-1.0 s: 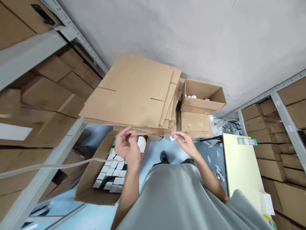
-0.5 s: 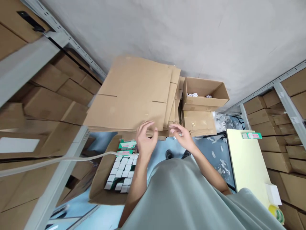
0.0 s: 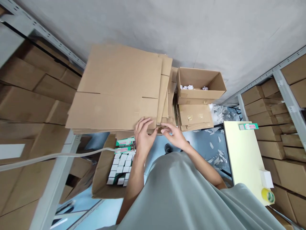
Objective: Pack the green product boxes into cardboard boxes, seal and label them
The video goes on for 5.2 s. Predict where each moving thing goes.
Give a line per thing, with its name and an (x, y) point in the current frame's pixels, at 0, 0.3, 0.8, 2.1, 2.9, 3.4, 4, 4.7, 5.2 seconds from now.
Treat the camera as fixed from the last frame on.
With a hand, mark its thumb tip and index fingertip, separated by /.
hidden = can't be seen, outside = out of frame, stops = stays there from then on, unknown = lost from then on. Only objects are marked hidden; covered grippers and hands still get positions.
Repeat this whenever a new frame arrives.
open cardboard box with crumpled paper: (200, 86) (200, 86) (200, 86) (200, 83) (248, 119) (252, 148) (251, 144) stops
stack of flattened taped cartons: (195, 116) (195, 116) (195, 116) (195, 116) (195, 116) (195, 116) (195, 106) (194, 111) (198, 111)
left hand: (156, 127)/(154, 121) (155, 128)/(155, 121) (160, 129)/(160, 121) (184, 87)/(179, 88) (234, 104)/(233, 102) (239, 133)/(238, 129) (195, 110)/(188, 107) unknown
right hand: (160, 131)/(158, 125) (161, 131)/(159, 125) (164, 129)/(163, 125) (219, 89)/(219, 93) (262, 145)/(256, 151) (265, 170)/(257, 173) (221, 115)/(220, 115) (208, 112)/(208, 113) (210, 114)/(211, 116)

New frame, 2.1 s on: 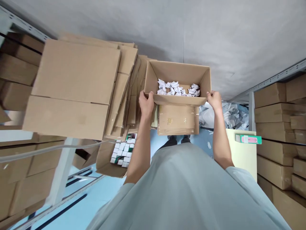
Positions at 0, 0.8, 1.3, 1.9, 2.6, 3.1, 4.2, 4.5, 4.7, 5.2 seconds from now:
open cardboard box with crumpled paper: (178, 84) (237, 141) (239, 173) (240, 168) stops
stack of flattened taped cartons: (177, 119) (177, 119) (177, 119) (179, 109) (182, 113) (183, 115) (55, 82) (18, 89) (23, 96) (17, 97)
left hand: (151, 90)/(149, 90) (220, 118)/(220, 114) (226, 152)/(228, 146) (177, 115)/(171, 109) unknown
right hand: (207, 92)/(206, 97) (244, 183)/(235, 186) (244, 211)/(235, 206) (203, 128)/(205, 125) (195, 119)/(197, 118) (195, 122)/(197, 123) (105, 83)/(127, 81) (57, 89)/(91, 90) (65, 91)/(94, 94) (78, 82)/(91, 90)

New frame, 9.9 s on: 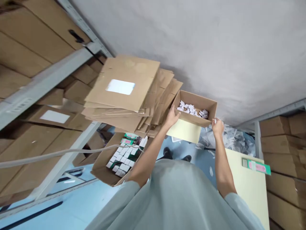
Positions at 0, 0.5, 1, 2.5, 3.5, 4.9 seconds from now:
small cardboard shipping box: (123, 83) (123, 83) (129, 91) hidden (251, 213) (246, 210)
left hand: (182, 112)/(176, 105) (99, 106)/(97, 103) (109, 115)/(117, 114) unknown
right hand: (215, 120)/(215, 119) (145, 107)/(151, 109) (126, 108)/(136, 115) unknown

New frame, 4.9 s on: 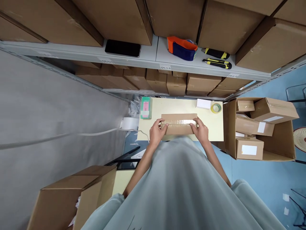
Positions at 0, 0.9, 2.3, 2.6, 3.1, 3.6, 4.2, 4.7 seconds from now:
small cardboard shipping box: (179, 124) (178, 124) (178, 130) (179, 123) (178, 122) (175, 125) (173, 127) (173, 127)
orange and blue tape dispenser: (182, 48) (182, 48) (182, 48) (182, 48) (182, 48) (182, 48) (179, 48) (183, 62)
left hand: (167, 125)/(165, 121) (168, 121)/(167, 119) (168, 125)/(167, 123) (168, 118)/(167, 116) (168, 118)/(167, 116) (166, 117)/(165, 115) (178, 62)/(179, 51) (173, 76)/(169, 64)
right hand: (191, 124)/(192, 121) (191, 123)/(193, 121) (191, 126)/(193, 124) (191, 119)/(194, 117) (191, 119)/(193, 118) (189, 118)/(191, 117) (182, 57)/(186, 48) (186, 74)/(185, 69)

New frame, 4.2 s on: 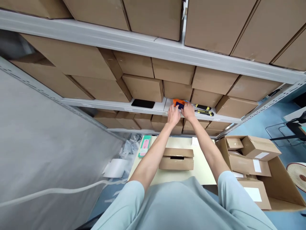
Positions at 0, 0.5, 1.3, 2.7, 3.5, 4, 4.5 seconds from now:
small cardboard shipping box: (177, 159) (177, 159) (177, 159) (167, 162) (172, 157) (172, 159) (174, 162)
orange and blue tape dispenser: (179, 104) (182, 111) (177, 161) (176, 158) (173, 156) (174, 157) (177, 158)
left hand: (179, 112)/(180, 106) (176, 121)/(174, 114) (167, 155)/(168, 150) (159, 158)/(157, 152) (163, 158)/(160, 153) (164, 164)/(163, 155) (177, 174)/(171, 145)
right hand: (182, 109)/(184, 104) (185, 119)/(184, 116) (176, 169)/(182, 162) (174, 166)/(184, 161) (169, 162)/(180, 157) (170, 163)/(180, 158) (173, 164)/(181, 161)

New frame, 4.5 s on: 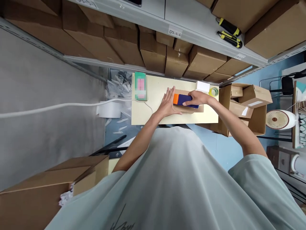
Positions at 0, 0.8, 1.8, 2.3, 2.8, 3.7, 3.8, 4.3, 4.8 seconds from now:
orange and blue tape dispenser: (185, 100) (187, 99) (221, 94) (217, 96) (208, 97) (206, 54) (203, 32) (198, 13) hidden
left hand: (184, 115)/(176, 86) (180, 113)/(173, 90) (177, 113)/(169, 92) (179, 113)/(169, 92) (178, 114)/(172, 92) (205, 66)/(196, 30) (202, 44)/(188, 9) (191, 54)/(179, 28) (199, 110)/(196, 100)
right hand: (182, 106)/(189, 103) (183, 105)/(187, 102) (221, 98)/(221, 98) (215, 100)/(217, 100) (207, 101)/(209, 98) (204, 62)/(208, 55) (202, 42)/(207, 33) (202, 22)/(206, 15) (207, 108)/(205, 103)

